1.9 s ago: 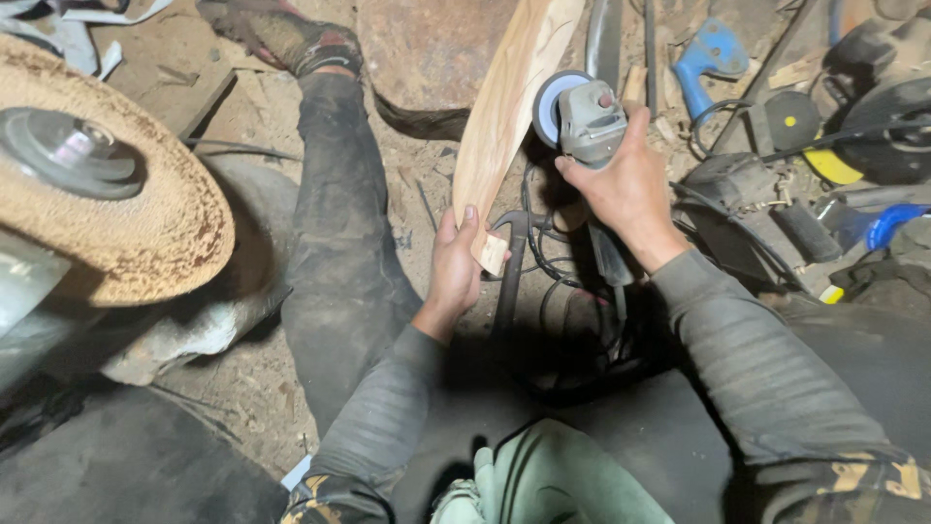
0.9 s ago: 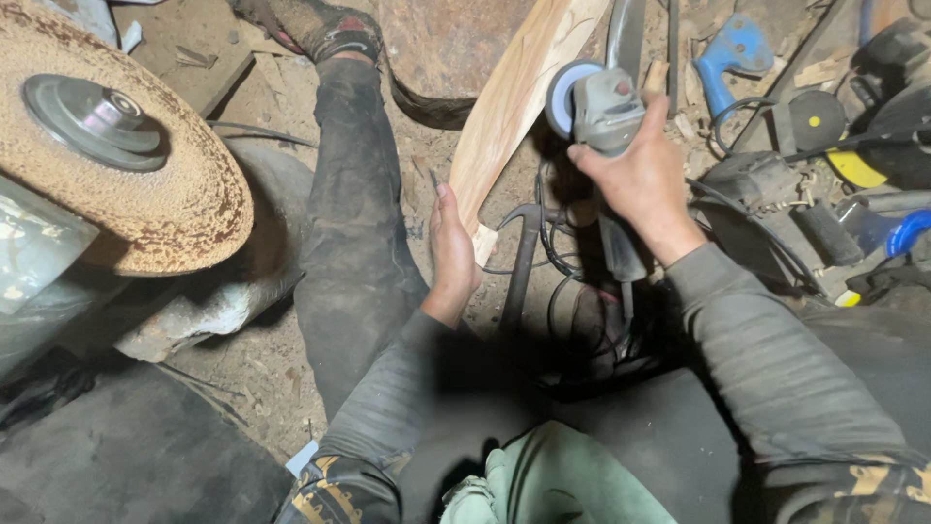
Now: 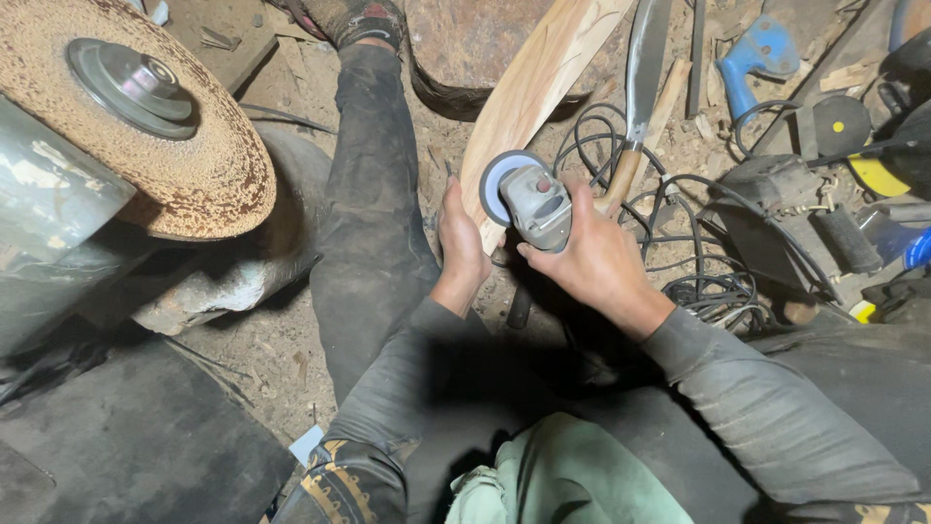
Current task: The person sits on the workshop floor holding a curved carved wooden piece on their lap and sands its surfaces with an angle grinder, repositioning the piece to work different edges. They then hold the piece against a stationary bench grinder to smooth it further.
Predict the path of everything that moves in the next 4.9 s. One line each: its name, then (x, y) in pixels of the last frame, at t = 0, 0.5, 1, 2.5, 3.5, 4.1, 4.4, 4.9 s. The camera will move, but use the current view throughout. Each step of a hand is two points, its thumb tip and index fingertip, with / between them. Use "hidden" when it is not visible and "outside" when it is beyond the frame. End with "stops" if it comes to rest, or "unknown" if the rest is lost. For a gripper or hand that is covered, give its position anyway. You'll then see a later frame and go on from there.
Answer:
curved carved wooden piece: (519, 96) (527, 87) (527, 90) (552, 84) (498, 143) (496, 139) (493, 145) (494, 117)
blue and grey angle grinder: (541, 215) (556, 190) (632, 125) outside (568, 194) (626, 37) (623, 51) (738, 195)
left hand: (448, 179)/(481, 173) (445, 180)/(470, 169) (448, 178)/(474, 178) (519, 160)/(473, 112) (465, 161)/(451, 173) (456, 156)/(442, 170) (455, 161)/(441, 179) (502, 164)/(495, 159)
right hand: (526, 251)/(572, 176) (537, 227)/(587, 154) (593, 142)/(666, 84) outside (552, 230)/(589, 150) (585, 57)/outside (584, 66)/outside (685, 193)/(805, 96)

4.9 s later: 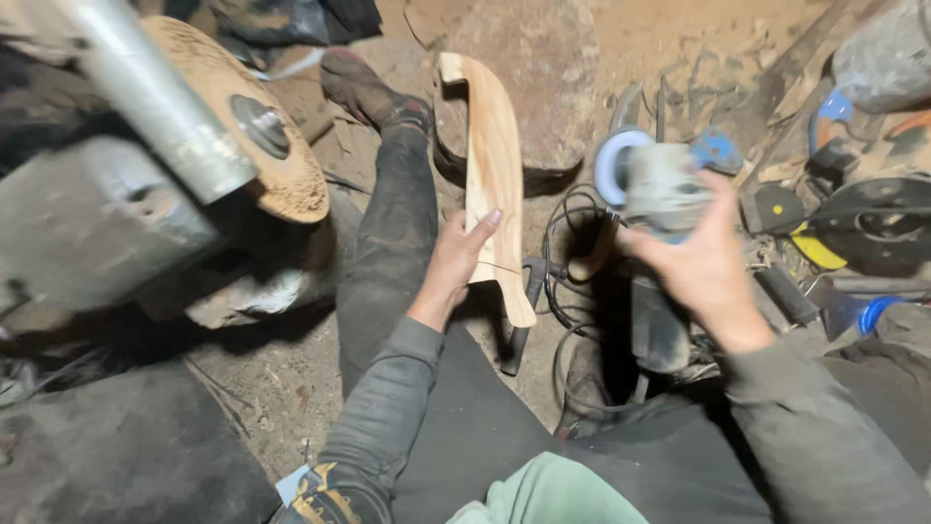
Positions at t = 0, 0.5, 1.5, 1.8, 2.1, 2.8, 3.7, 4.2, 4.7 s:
curved carved wooden piece: (493, 182) (563, 212) (441, 50) (441, 62) (453, 54) (437, 78) (449, 139) (486, 154) (506, 161)
blue and grey angle grinder: (662, 233) (801, 284) (662, 222) (565, 128) (525, 92) (512, 79) (526, 94) stops
left hand: (497, 215)/(493, 214) (534, 216)/(613, 219) (460, 100)/(511, 101) (453, 71)/(498, 90) (451, 49)/(494, 57) (393, 48)/(471, 58) (410, 114)/(456, 122) (485, 169)/(480, 155) (268, 256)/(233, 232)
right hand: (629, 234)/(701, 168) (832, 207)/(788, 197) (702, 169)/(653, 184) (609, 82)/(560, 103) (542, 60)/(506, 71) (502, 132)/(546, 111) (529, 260)/(557, 213) (517, 287)/(542, 220) (535, 232)/(544, 173)

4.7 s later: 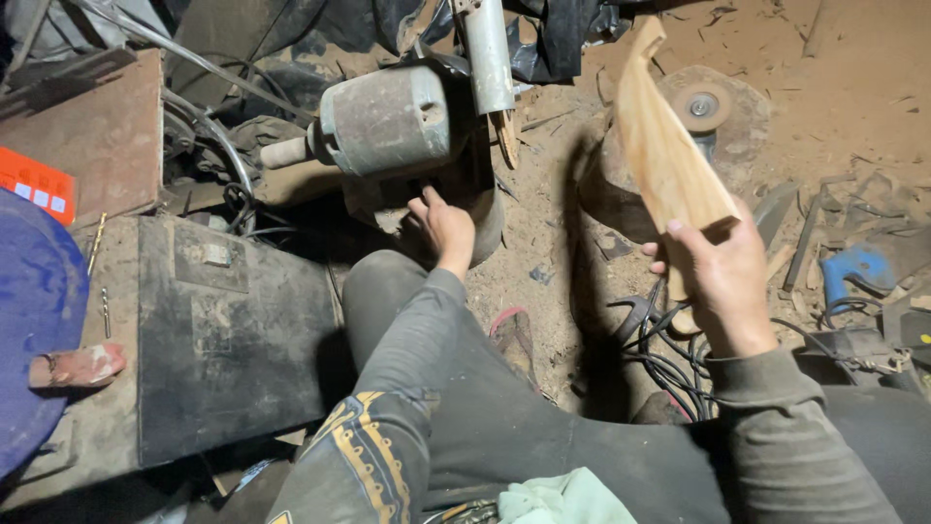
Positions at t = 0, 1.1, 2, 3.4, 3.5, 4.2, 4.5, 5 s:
curved carved wooden piece: (669, 167) (752, 217) (718, 166) (620, 163) (621, 163) (569, 103) (546, 101) (541, 95)
left hand: (446, 204)/(432, 179) (556, 255)/(545, 187) (674, 276)/(655, 285) (572, 425)/(608, 428) (575, 416)/(610, 418) (581, 264)/(535, 300) (550, 213)/(542, 219) (525, 199)/(516, 213)
right hand: (674, 223)/(694, 188) (853, 325)/(861, 240) (744, 160)/(705, 175) (640, 141)/(614, 156) (639, 142)/(613, 155) (569, 107)/(575, 111) (556, 98)/(547, 110) (554, 82)/(539, 88)

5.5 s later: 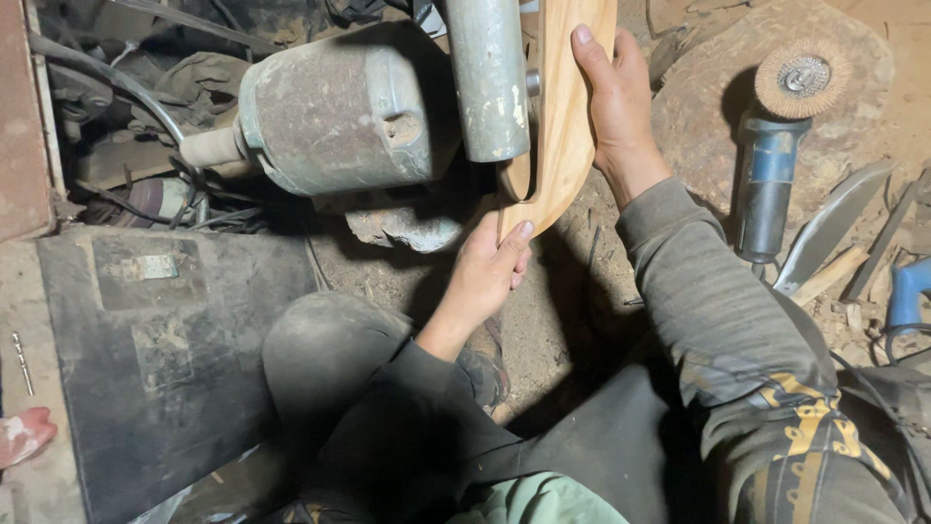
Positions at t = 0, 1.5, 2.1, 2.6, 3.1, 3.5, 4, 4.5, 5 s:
curved carved wooden piece: (567, 73) (551, 135) (562, 245) (680, 351) (695, 322) (637, 175) (570, 83) (557, 90) (559, 165)
left hand: (527, 223)/(531, 227) (505, 298)/(520, 306) (517, 427)/(530, 423) outside outside (548, 364)/(536, 357) (518, 236)/(526, 244) (508, 241)/(523, 242) (513, 344)/(528, 338)
right hand: (584, 31)/(578, 29) (555, 114)/(585, 109) (558, 248)/(589, 230) (724, 321)/(665, 316) (758, 255)/(678, 262) (687, 108)/(644, 108) (579, 28)/(584, 10) (559, 25)/outside (562, 134)/(581, 96)

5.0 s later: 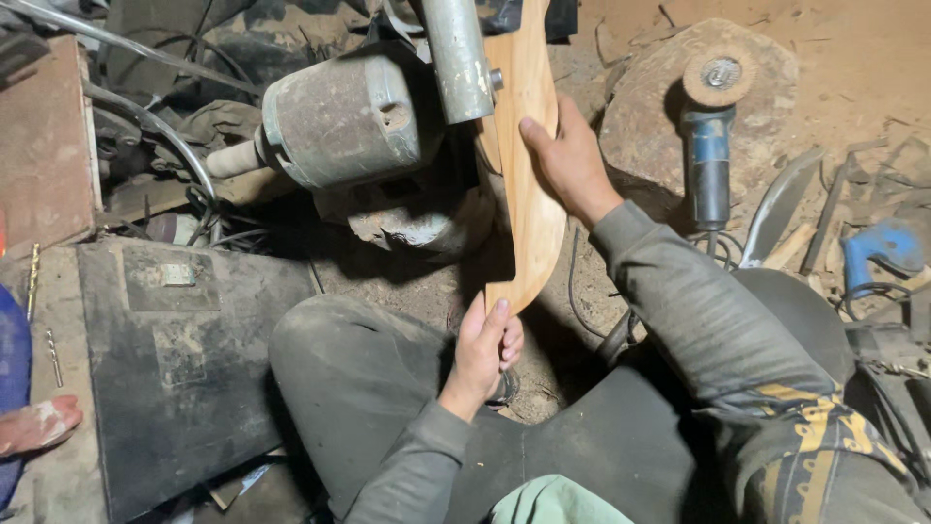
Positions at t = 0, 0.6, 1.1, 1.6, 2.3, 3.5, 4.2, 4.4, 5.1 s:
curved carved wooden piece: (527, 146) (633, 227) (721, 155) (733, 95) (614, 26) (563, 41) (554, 40) (550, 41) (546, 43)
left hand: (502, 301)/(515, 300) (559, 318)/(502, 234) (624, 223)/(634, 182) (665, 249)/(664, 202) (552, 163)/(581, 152) (527, 165)/(557, 158) (523, 172)/(550, 164) (521, 175)/(549, 167) (519, 188)/(545, 178)
right hand: (527, 123)/(540, 95) (669, 257)/(661, 190) (787, 197)/(804, 199) (791, 71)/(731, 80) (620, 11)/(617, 4) (561, 26)/(571, 16) (546, 36)/(560, 25) (542, 39)/(555, 31) (542, 50)/(549, 43)

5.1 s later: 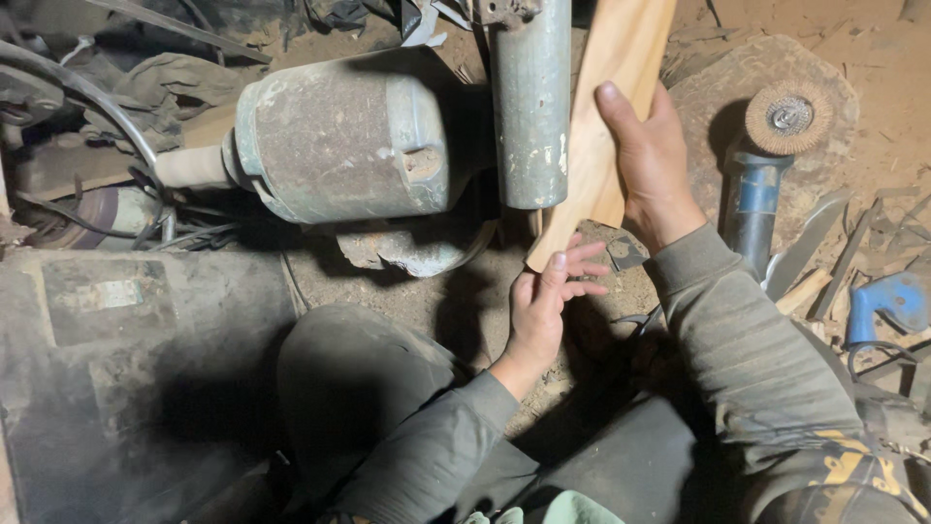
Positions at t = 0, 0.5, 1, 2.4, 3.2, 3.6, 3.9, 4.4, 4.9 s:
curved carved wooden piece: (617, 80) (686, 126) (886, 243) (496, 384) (472, 433) (455, 412) (424, 454) (333, 367) (343, 316)
bench grinder with sanding disc: (349, 138) (349, 138) (349, 138) (401, 106) (428, 117) (369, 158) stops
left hand: (558, 256)/(583, 235) (651, 317)/(636, 258) (751, 397)/(760, 348) (396, 225)/(435, 202) (438, 227)/(477, 217) (439, 249)/(476, 250) (351, 343)/(394, 326) (260, 312)/(311, 310) (280, 264)/(331, 266)
right hand: (612, 90)/(614, 71) (734, 81)/(666, 130) outside/(793, 229) (521, 388)/(477, 404) (494, 428)/(467, 429) (449, 382)/(439, 416) (404, 468)/(408, 412) (353, 396)/(352, 427) (351, 322)/(354, 363)

